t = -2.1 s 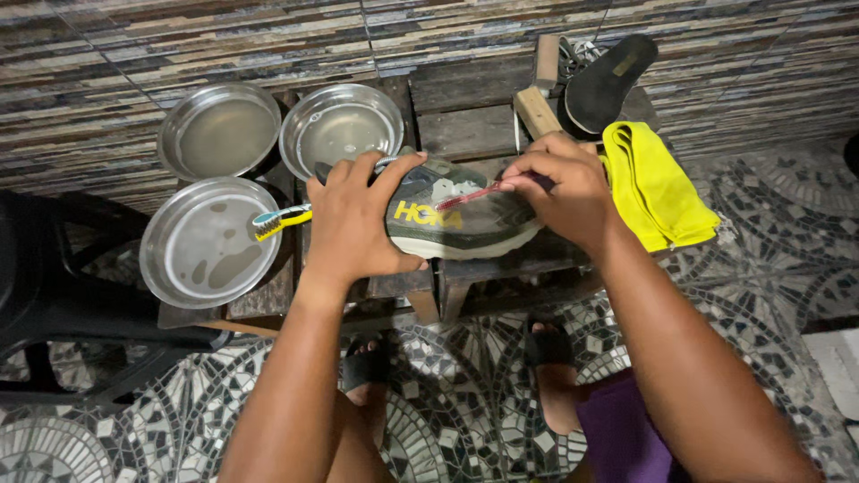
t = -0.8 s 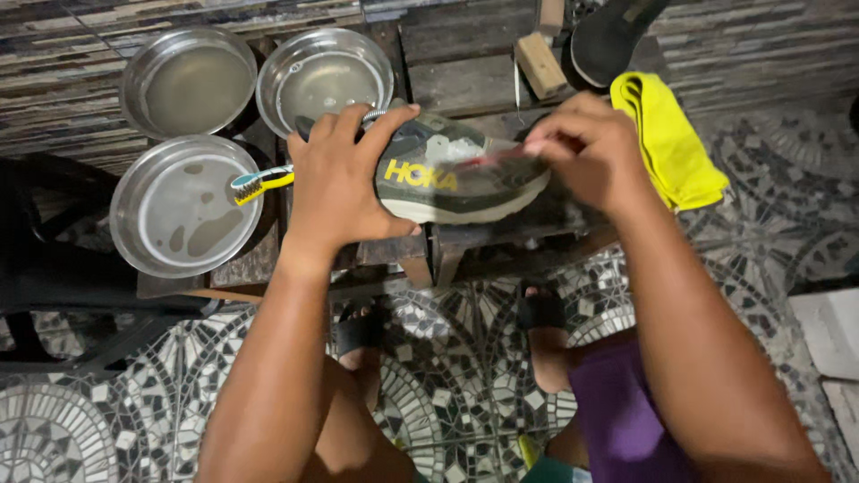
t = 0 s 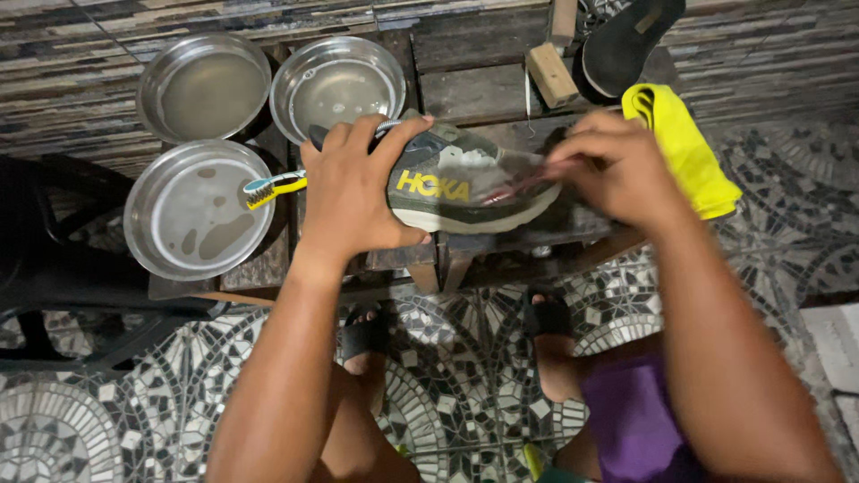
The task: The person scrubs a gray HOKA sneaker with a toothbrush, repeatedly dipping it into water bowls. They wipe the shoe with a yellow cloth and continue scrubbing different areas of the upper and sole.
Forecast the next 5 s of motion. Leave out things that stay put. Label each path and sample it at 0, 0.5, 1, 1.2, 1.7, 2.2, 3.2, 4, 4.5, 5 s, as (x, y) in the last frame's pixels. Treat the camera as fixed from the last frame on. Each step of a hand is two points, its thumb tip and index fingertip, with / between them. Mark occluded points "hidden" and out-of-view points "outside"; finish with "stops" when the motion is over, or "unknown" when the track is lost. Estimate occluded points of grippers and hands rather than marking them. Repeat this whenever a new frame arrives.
pink toothbrush: (536, 178) (566, 172) (560, 178) (508, 176) (505, 172) (513, 167) (503, 183) (494, 161) (480, 148) (488, 143)
right hand: (548, 170)/(547, 162) (588, 160)/(591, 147) (594, 159)/(586, 158) (525, 168)/(527, 165) (511, 164)/(519, 163) (531, 154)/(532, 156) (512, 173)/(521, 167) (506, 147)/(512, 154) (498, 139)/(503, 140) (503, 137)/(508, 131)

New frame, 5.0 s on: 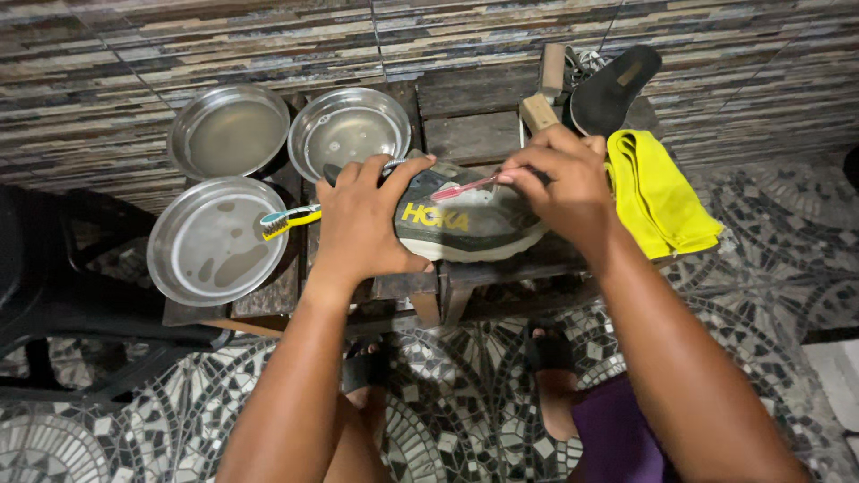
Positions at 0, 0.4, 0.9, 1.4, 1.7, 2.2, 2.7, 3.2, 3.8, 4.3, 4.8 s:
pink toothbrush: (486, 181) (483, 183) (483, 180) (495, 180) (509, 174) (497, 179) (523, 184) (521, 187) (494, 212) (500, 215) (506, 211)
right hand: (499, 175)/(504, 170) (495, 174)/(500, 174) (497, 173)/(501, 169) (507, 174)/(510, 168) (530, 166)/(529, 160) (511, 170)/(515, 166) (537, 179)/(541, 174) (530, 182)/(533, 178) (508, 202)/(510, 202) (519, 203)/(520, 201) (528, 201)/(528, 203)

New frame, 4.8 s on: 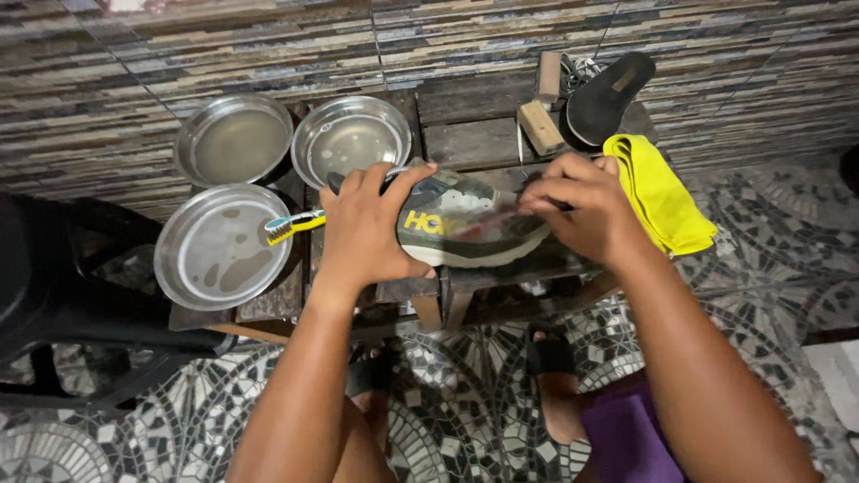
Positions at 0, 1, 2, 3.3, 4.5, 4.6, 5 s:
pink toothbrush: (505, 215) (517, 212) (501, 214) (514, 192) (503, 217) (523, 217) (514, 211)
right hand: (526, 205)/(526, 206) (532, 205)/(535, 201) (519, 202)/(519, 202) (525, 183)/(530, 179) (518, 207)/(520, 208) (537, 205)/(539, 203) (526, 199)/(530, 197)

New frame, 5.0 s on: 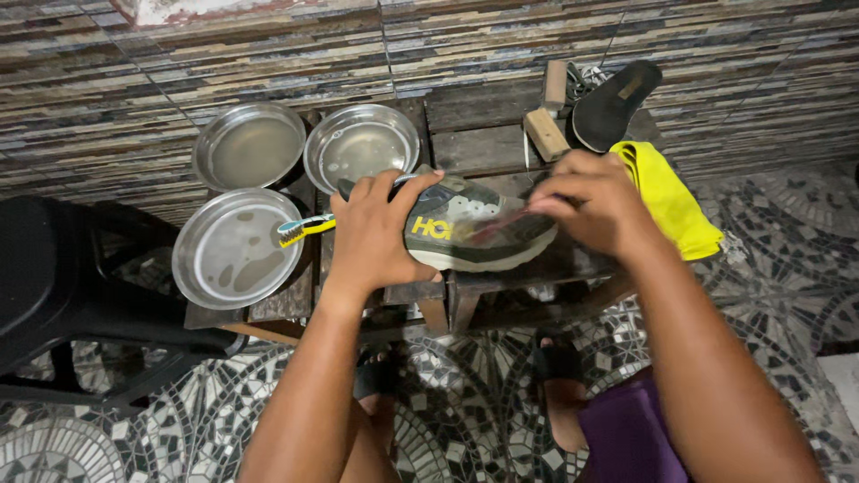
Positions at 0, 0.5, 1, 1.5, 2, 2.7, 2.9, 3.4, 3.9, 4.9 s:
pink toothbrush: (519, 216) (536, 218) (521, 187) (499, 207) (504, 187) (506, 202) (529, 195) (530, 198) (538, 190) (548, 198)
right hand: (530, 205)/(535, 203) (545, 207)/(551, 204) (538, 178)/(544, 175) (514, 199)/(516, 197) (515, 181)/(521, 178) (521, 191)/(526, 186) (544, 189)/(546, 183) (541, 192)/(546, 187) (551, 182)/(554, 177) (561, 190)/(565, 182)

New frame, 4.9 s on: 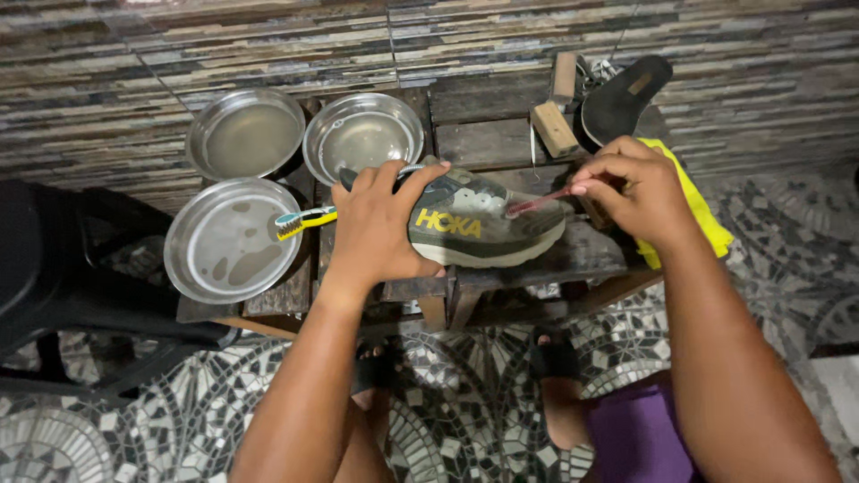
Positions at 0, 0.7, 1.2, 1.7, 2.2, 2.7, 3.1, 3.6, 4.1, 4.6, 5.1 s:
pink toothbrush: (557, 196) (556, 192) (552, 187) (525, 203) (508, 218) (532, 222) (505, 213) (505, 225) (538, 220) (587, 210) (579, 238)
right hand: (571, 188)/(575, 180) (569, 186)/(574, 179) (569, 181)/(574, 177) (536, 196)/(539, 194) (530, 207)/(526, 212) (544, 213)/(545, 211) (518, 201)/(518, 204) (524, 208)/(521, 211) (544, 207)/(545, 209) (598, 229)/(598, 220) (594, 215)/(593, 211)

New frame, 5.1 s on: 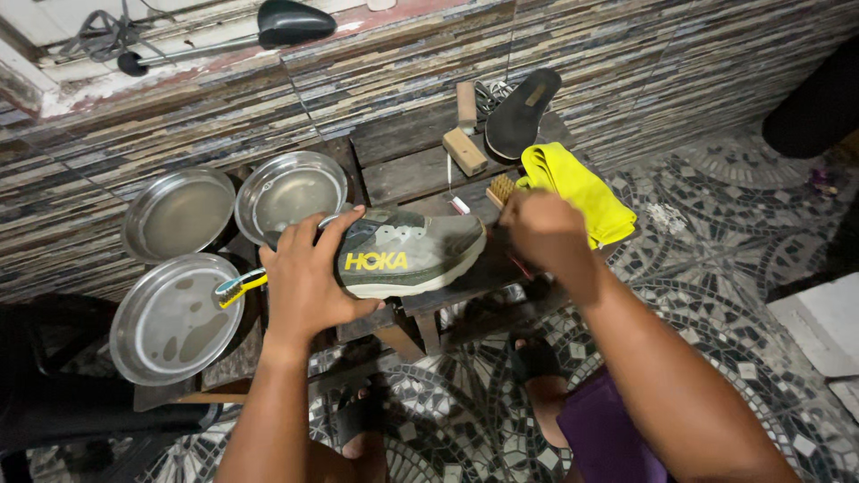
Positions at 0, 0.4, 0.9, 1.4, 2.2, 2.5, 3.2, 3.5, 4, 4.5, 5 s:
gray HOKA sneaker: (385, 256) (390, 253) (388, 251) (371, 251) (367, 247) (383, 252) (387, 248) (373, 253) (357, 257) (385, 255) (379, 254)
yellow cloth: (582, 193) (562, 198) (503, 165) (416, 232) (418, 239) (459, 234) (454, 208) (426, 225) (414, 236) (462, 241) (438, 244)
right hand: (513, 219)/(513, 215) (536, 201)/(547, 161) (514, 170)/(505, 135) (422, 263)/(398, 265) (441, 286)/(389, 261) (477, 255)/(438, 247) (467, 225)/(432, 200) (428, 257)/(395, 246) (409, 274)/(366, 264) (482, 260)/(442, 253) (431, 290)/(401, 271)

